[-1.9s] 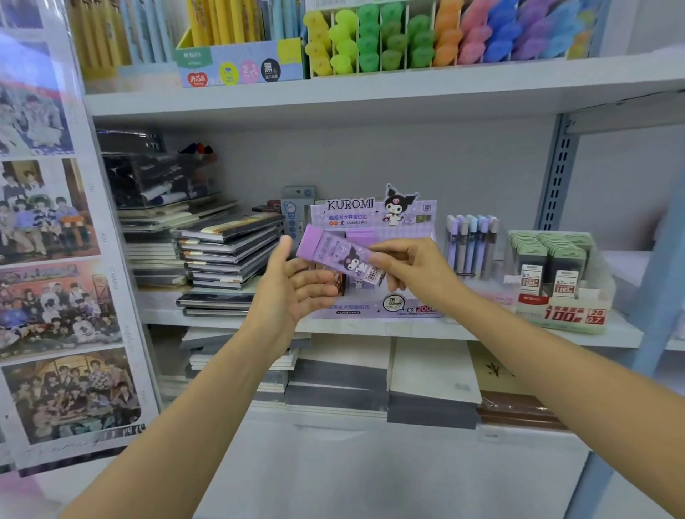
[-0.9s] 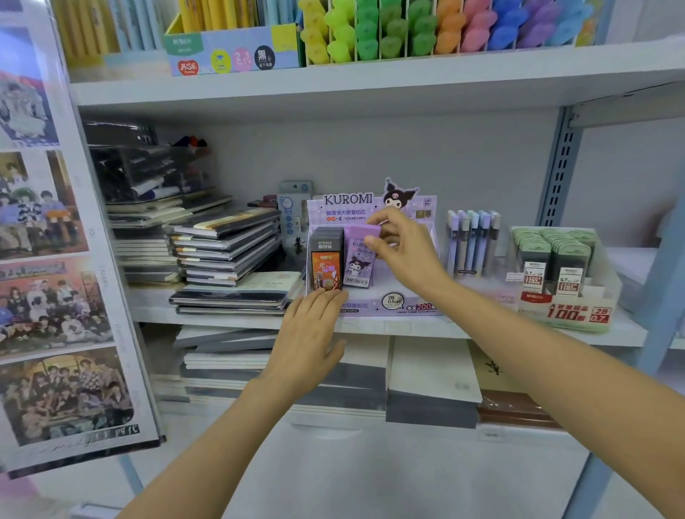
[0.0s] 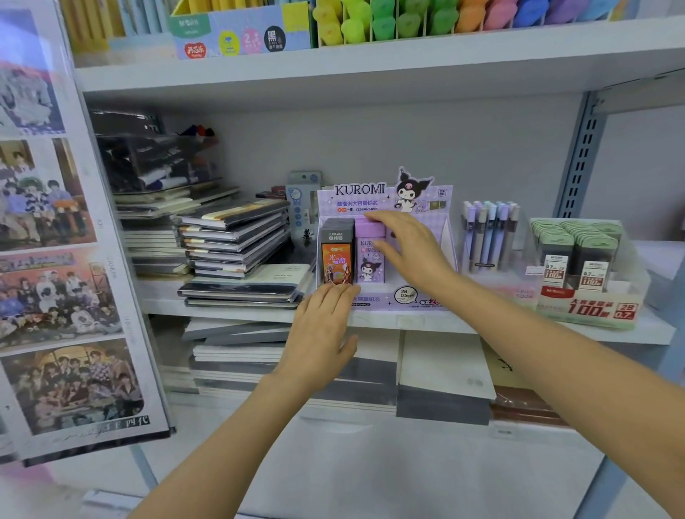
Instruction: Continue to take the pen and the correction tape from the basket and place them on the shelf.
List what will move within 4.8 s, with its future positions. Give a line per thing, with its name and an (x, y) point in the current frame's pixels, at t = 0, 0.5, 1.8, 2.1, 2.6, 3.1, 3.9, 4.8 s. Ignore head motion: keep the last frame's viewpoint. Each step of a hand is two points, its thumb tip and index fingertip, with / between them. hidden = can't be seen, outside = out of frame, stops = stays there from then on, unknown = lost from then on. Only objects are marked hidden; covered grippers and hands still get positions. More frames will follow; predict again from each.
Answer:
light blue pen: hidden hidden outside outside (370, 517) (403, 456) (551, 201) (514, 231)
lavender pen: hidden hidden hidden outside outside (354, 423) (439, 270) (470, 226)
lavender pen: hidden hidden hidden outside outside (353, 429) (419, 289) (449, 242)
pale pink pen: hidden hidden hidden outside outside (344, 426) (410, 286) (440, 244)
left hand: (356, 331)/(359, 283) (355, 395)/(354, 352) outside outside (362, 511)/(379, 516) (370, 407)/(369, 419) (427, 264)/(441, 276) (455, 234)/(471, 248)
right hand: (375, 242)/(367, 216) (365, 340)/(351, 319) outside outside outside (409, 447)/(408, 468) (558, 167)/(551, 164) (496, 211)/(498, 197)

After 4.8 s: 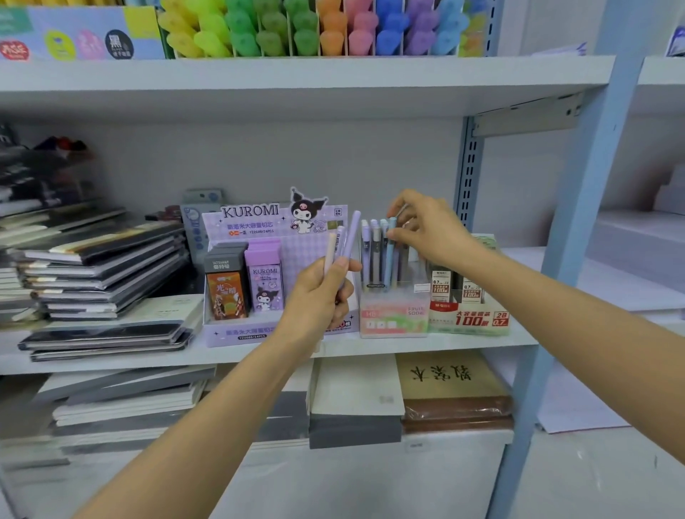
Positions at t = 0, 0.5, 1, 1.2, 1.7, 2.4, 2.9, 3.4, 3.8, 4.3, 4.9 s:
lavender pen: (347, 251) (369, 257) (350, 259) (379, 287) (415, 226) (402, 255) (397, 260) stops
lavender pen: (338, 265) (358, 269) (294, 257) (324, 255) (347, 259) (358, 256) (368, 257) (370, 251) (384, 275) (436, 218) (416, 256)
pale pink pen: (330, 268) (348, 269) (285, 262) (314, 265) (336, 278) (339, 264) (341, 269) (323, 258) (334, 252) (351, 247) (358, 248)
left hand: (343, 257)/(360, 270) (362, 261)/(379, 276) (329, 245)/(332, 257) (360, 258)/(362, 265) (345, 255)/(366, 266) (353, 261)/(369, 273) (361, 266)/(373, 272) (357, 265)/(353, 264) (371, 253)/(371, 256) (356, 251)/(376, 258) (357, 270)/(371, 262)
right hand: (387, 230)/(388, 216) (375, 223)/(367, 227) (388, 282)/(378, 273) (375, 249)/(361, 249) (433, 170)/(426, 174) (405, 214)/(400, 216) (399, 225)/(402, 226) (413, 229)/(406, 224) (391, 250)/(379, 244) (463, 167)/(454, 168) (416, 219)/(412, 218)

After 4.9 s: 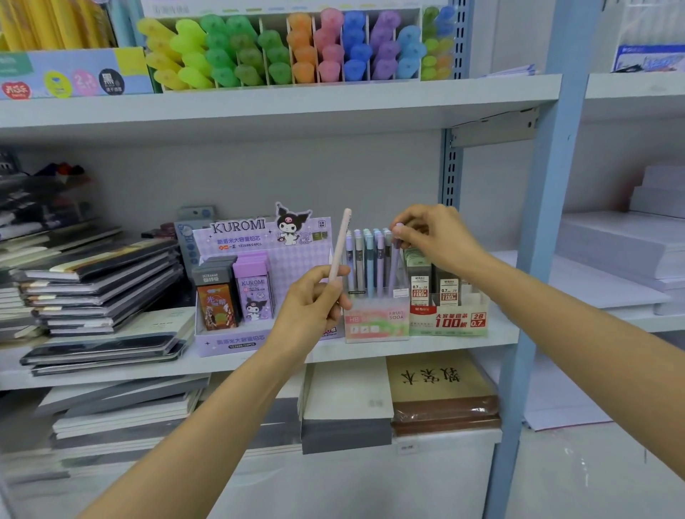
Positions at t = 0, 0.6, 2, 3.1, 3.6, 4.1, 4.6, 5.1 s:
pale pink pen: (337, 257) (359, 266) (359, 259) (351, 256) stops
left hand: (337, 278)/(351, 269) (345, 288)/(342, 287) (344, 322)/(345, 272) (290, 488)/(293, 470) outside outside outside outside
right hand: (394, 228)/(390, 227) (376, 224)/(365, 212) (360, 236)/(360, 236) (297, 459)/(296, 464) outside outside outside outside

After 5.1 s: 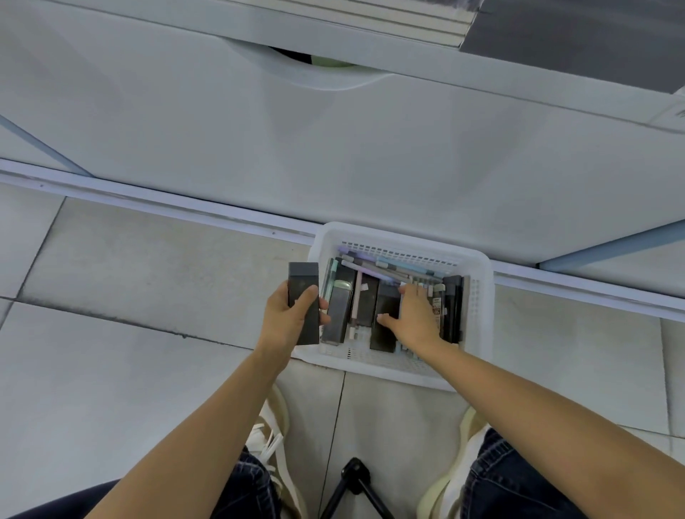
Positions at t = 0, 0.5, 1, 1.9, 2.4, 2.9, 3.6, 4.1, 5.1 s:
black lead case with orange label: (304, 303) (304, 303) (310, 293) (322, 280) hidden hidden hidden hidden hidden
black lead case with purple label: (385, 318) (386, 311) (330, 280) (332, 259) (532, 117) hidden hidden hidden hidden
grey lead case with green cap: (338, 310) (338, 310) (338, 310) (364, 254) (602, 88) hidden hidden hidden hidden
left hand: (314, 287)/(313, 285) (318, 285)/(315, 283) (335, 288)/(325, 279) (339, 255)/(338, 249) (505, 109)/(467, 96) unknown
right hand: (378, 315)/(398, 290) (383, 300)/(391, 284) (355, 258)/(349, 256) (368, 226)/(359, 209) outside unknown

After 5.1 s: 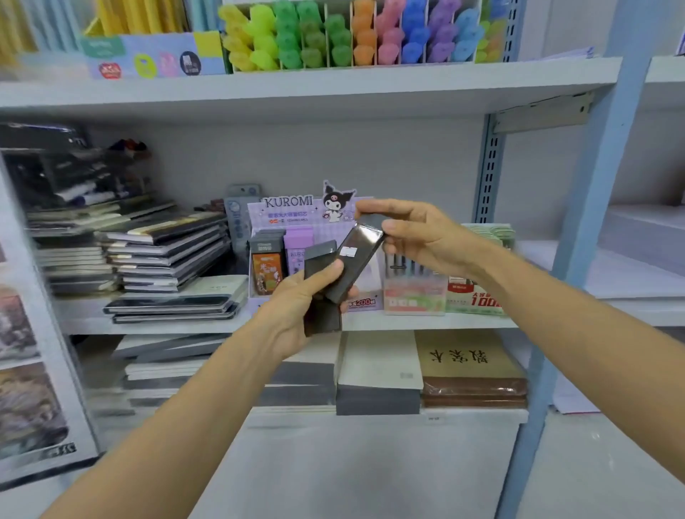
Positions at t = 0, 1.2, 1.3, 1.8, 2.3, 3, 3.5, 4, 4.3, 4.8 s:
black lead case with orange label: (321, 288) (222, 310) (225, 311) (237, 306) (285, 275) (346, 232) (334, 247) (335, 251) (333, 254) (334, 257)
black lead case with purple label: (352, 258) (285, 263) (283, 263) (279, 265) (271, 266) stops
left hand: (346, 264)/(351, 265) (215, 290)/(224, 282) (220, 291)/(228, 283) (233, 291)/(241, 287) (268, 270)/(290, 287) (314, 332)/(313, 288) (307, 336)/(312, 294) (306, 339)/(312, 295) (307, 338)/(312, 294) outside
right hand: (378, 227)/(356, 209) (248, 236)/(265, 236) (244, 238)/(259, 232) (260, 246)/(258, 230) (282, 227)/(279, 237) (350, 212)/(344, 201) (329, 225)/(322, 219) (333, 231)/(326, 219) (326, 232)/(324, 218) (313, 495)/(318, 507)

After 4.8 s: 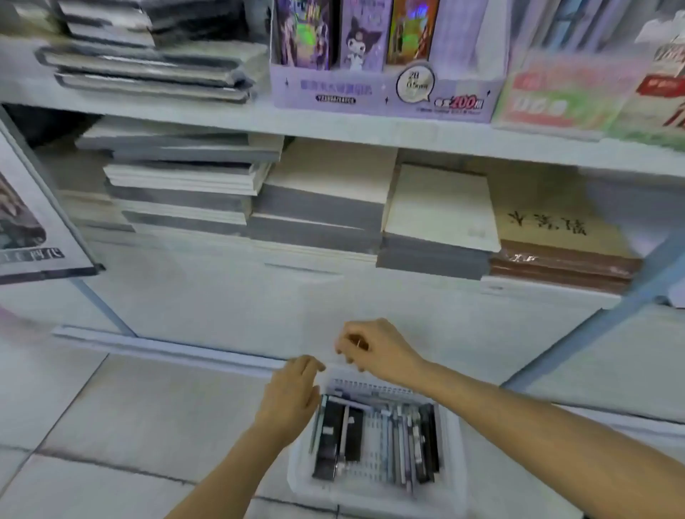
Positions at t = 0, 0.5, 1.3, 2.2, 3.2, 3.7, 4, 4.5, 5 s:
black lead case with white sticker: (353, 433) (352, 431) (349, 432) (291, 419) (296, 413) (363, 415) (365, 417) (355, 418) (352, 418)
grey lead case with green cap: (318, 424) (318, 424) (318, 424) (321, 431) (326, 438) (369, 421) (371, 422) (361, 425) (357, 425)
black lead case with dark printed label: (428, 439) (428, 439) (428, 439) (428, 439) (428, 439) (428, 439) (423, 443) (413, 450) (399, 460)
left hand: (316, 380)/(323, 360) (309, 450)/(306, 415) (314, 425)/(319, 419) (299, 418)/(300, 417) (303, 415)/(302, 415) (379, 426)/(374, 424) (381, 429)/(375, 428) (371, 429)/(364, 428) (368, 429)/(362, 427)
right hand: (339, 340)/(343, 351) (334, 417)/(358, 415) (349, 425)/(345, 421) (316, 422)/(320, 399) (325, 422)/(333, 415) (414, 399)/(418, 397) (415, 434)/(422, 409) (401, 442)/(410, 410) (398, 448)/(398, 418)

